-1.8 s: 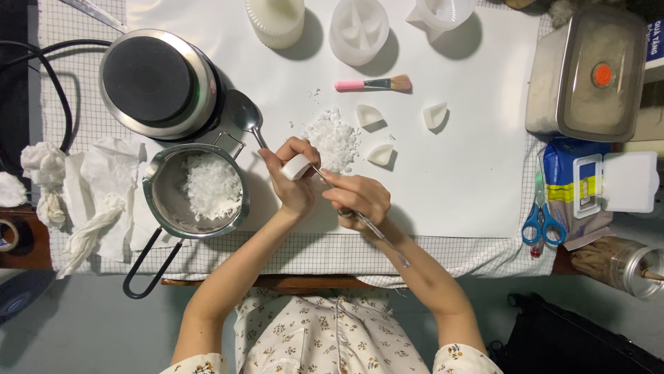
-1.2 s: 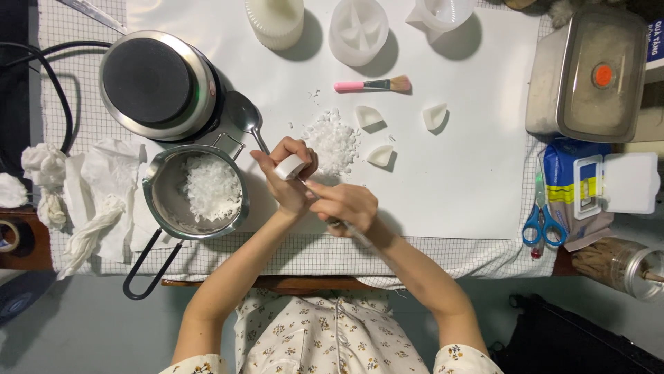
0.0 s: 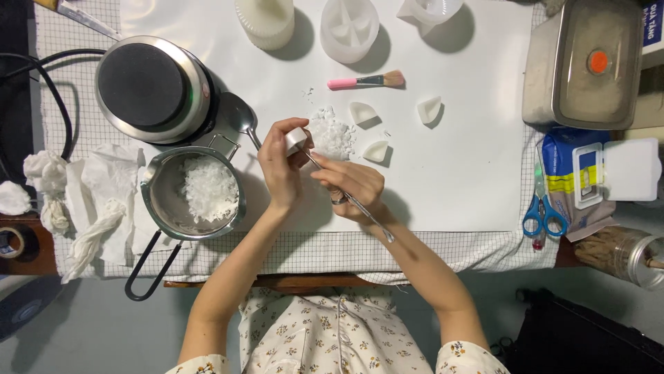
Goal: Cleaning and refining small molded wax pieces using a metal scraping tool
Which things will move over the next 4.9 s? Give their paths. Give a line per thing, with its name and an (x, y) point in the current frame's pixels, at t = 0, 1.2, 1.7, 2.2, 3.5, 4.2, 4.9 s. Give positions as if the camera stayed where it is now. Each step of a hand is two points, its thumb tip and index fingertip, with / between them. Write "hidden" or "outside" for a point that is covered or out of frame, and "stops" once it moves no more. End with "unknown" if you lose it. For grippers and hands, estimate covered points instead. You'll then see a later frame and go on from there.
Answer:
white molded wax piece: (296, 139) (299, 140) (285, 139) (300, 143) (305, 130) (303, 137) (308, 137)
thin metal scraping tool: (350, 196) (357, 187) (397, 159) (393, 159) (407, 161) (372, 154) (390, 146)
left hand: (274, 129)/(303, 118) (277, 128)/(310, 123) (294, 123)/(298, 127) (323, 135)/(307, 130) (306, 131)/(309, 107) (307, 136)/(306, 122) (315, 131)/(312, 122)
right hand: (321, 180)/(312, 177) (328, 172)/(325, 173) (373, 148)/(363, 150) (353, 148)/(351, 148) (391, 149)/(375, 153) (360, 145)/(354, 139) (383, 142)/(376, 128)

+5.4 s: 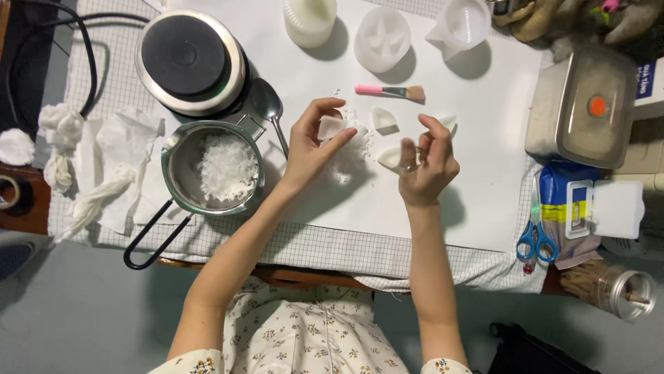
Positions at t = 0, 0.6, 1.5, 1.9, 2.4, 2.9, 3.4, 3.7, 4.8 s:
white molded wax piece: (331, 128) (339, 139) (338, 156) (345, 155) (343, 155) (345, 155) (344, 156) (342, 161) (335, 159)
thin metal scraping tool: (417, 157) (397, 155) (390, 188) (402, 179) (403, 179) (397, 177) (403, 172) (401, 182) (394, 185)
left hand: (354, 130)/(341, 100) (364, 139)/(359, 114) (352, 133)/(341, 143) (353, 132)/(349, 141) (355, 132)/(349, 138) (340, 154)/(351, 138) (346, 148)/(353, 138) (337, 154)/(356, 139) (337, 164)/(350, 153)
right hand: (406, 141)/(422, 118) (378, 149)/(379, 147) (347, 158)/(348, 159) (362, 145)/(363, 150) (362, 153)/(362, 158) (357, 149)/(358, 153) (363, 143)/(363, 149) (360, 148)/(359, 155) (354, 161)/(350, 164)

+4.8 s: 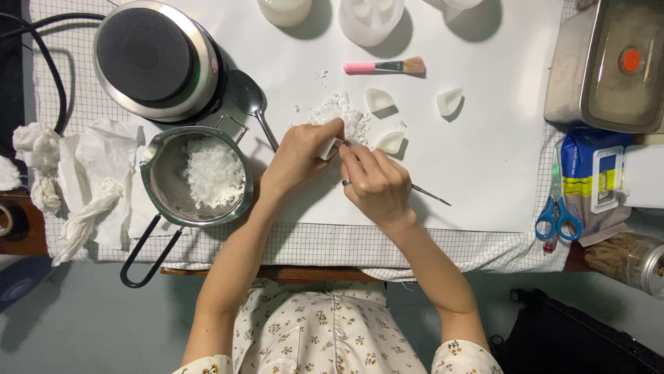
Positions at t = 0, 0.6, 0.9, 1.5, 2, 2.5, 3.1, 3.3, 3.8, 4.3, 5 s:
white molded wax piece: (328, 150) (333, 151) (335, 151) (333, 153) (328, 145) (322, 134) (334, 141) (333, 139) (331, 146) (333, 151) (329, 146)
thin metal scraping tool: (393, 176) (404, 167) (402, 173) (396, 177) (384, 177) (389, 155) (383, 184) (392, 177) (386, 182) (389, 180) (383, 178)
left hand: (332, 155)/(344, 142) (338, 154)/(345, 143) (341, 150)/(344, 141) (337, 140)/(340, 141) (331, 134)/(340, 132) (344, 132)/(335, 111) (342, 124)/(335, 132) (342, 121)/(335, 130) (340, 126)/(334, 138) (342, 130)/(337, 140) (339, 123)/(331, 134)
right hand: (348, 152)/(344, 156) (358, 148)/(352, 150) (358, 146)/(351, 147) (352, 154)/(348, 158) (340, 162)/(339, 165) (361, 139)/(354, 134) (358, 160)/(343, 153) (356, 154)/(351, 153) (348, 160)/(341, 154) (355, 159)/(342, 150) (346, 156)/(339, 152)

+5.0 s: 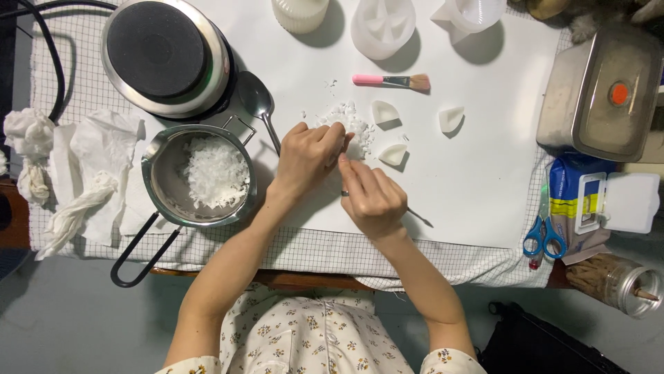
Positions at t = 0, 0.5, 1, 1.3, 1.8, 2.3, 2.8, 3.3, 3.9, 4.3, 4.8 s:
white molded wax piece: (333, 156) (336, 155) (337, 154) hidden hidden hidden (323, 143) (323, 144) (323, 149) (323, 148) (336, 151)
thin metal scraping tool: (386, 191) (390, 187) (399, 181) (386, 191) (401, 184) (392, 184) (404, 175) (398, 165) (395, 167) (400, 165) (397, 173)
left hand: (344, 134)/(336, 144) (342, 134)/(338, 142) (343, 132)/(337, 143) (345, 131)/(336, 142) (352, 136)/(345, 144) (352, 139)/(341, 151) (342, 124)/(334, 132) (362, 143)/(360, 121) (350, 129)/(347, 130) (352, 140)/(342, 144) (352, 145)/(341, 140)
right hand: (351, 167)/(344, 162) (357, 162)/(351, 160) (367, 155)/(361, 152) (350, 168)/(344, 162) (365, 157)/(358, 154) (349, 173)/(348, 175) (361, 164)/(360, 162) (373, 144)/(370, 138) (370, 146)/(367, 140) (378, 144)/(379, 137) (352, 164)/(360, 166)

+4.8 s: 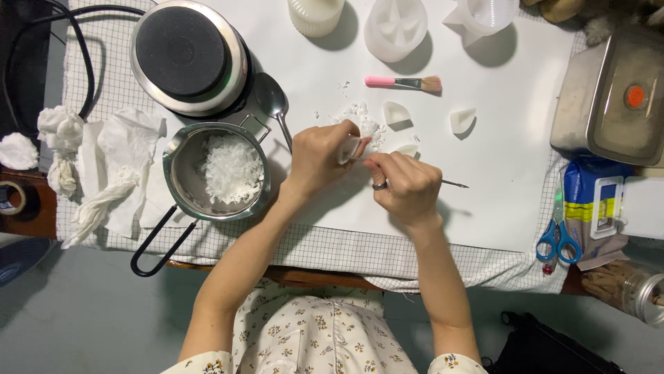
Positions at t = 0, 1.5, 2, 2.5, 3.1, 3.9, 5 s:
white molded wax piece: (349, 150) (353, 158) (353, 138) (355, 147) (355, 152) (355, 151) (323, 139)
thin metal scraping tool: (409, 171) (414, 170) (411, 174) (411, 172) (407, 172) (408, 170) (425, 164)
left hand: (364, 143)/(354, 138) (369, 152)/(375, 121) (361, 151)/(355, 126) (368, 157)/(358, 141) (366, 152)/(354, 146) (375, 151)/(355, 144) (358, 123)/(342, 115)
right hand: (364, 161)/(372, 165) (370, 149)/(382, 160) (370, 152)/(378, 160) (370, 149)/(376, 154) (368, 152)/(373, 160) (373, 147)/(376, 157) (392, 142)/(397, 144)

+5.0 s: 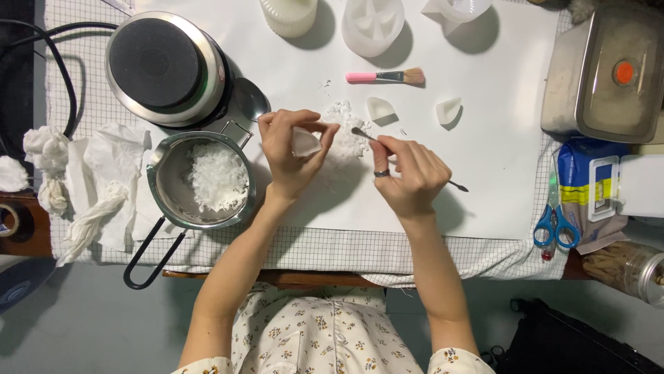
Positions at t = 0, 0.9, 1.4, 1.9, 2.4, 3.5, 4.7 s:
white molded wax piece: (304, 141) (326, 140) (339, 132) (341, 134) (341, 137) (334, 140) (335, 139)
thin metal scraping tool: (409, 159) (397, 163) (401, 162) (401, 166) (399, 162) (385, 162) (392, 164)
left hand: (338, 122)/(321, 116) (358, 152)/(334, 106) (326, 127)/(363, 115) (350, 138)/(361, 114) (359, 149)/(352, 123) (359, 142)/(335, 131) (352, 140)/(343, 143)
right hand: (374, 139)/(380, 141) (356, 150)/(365, 148) (365, 139)/(367, 143) (362, 144)/(365, 147) (368, 146)/(363, 147) (365, 150)/(358, 143) (362, 147)/(362, 144)

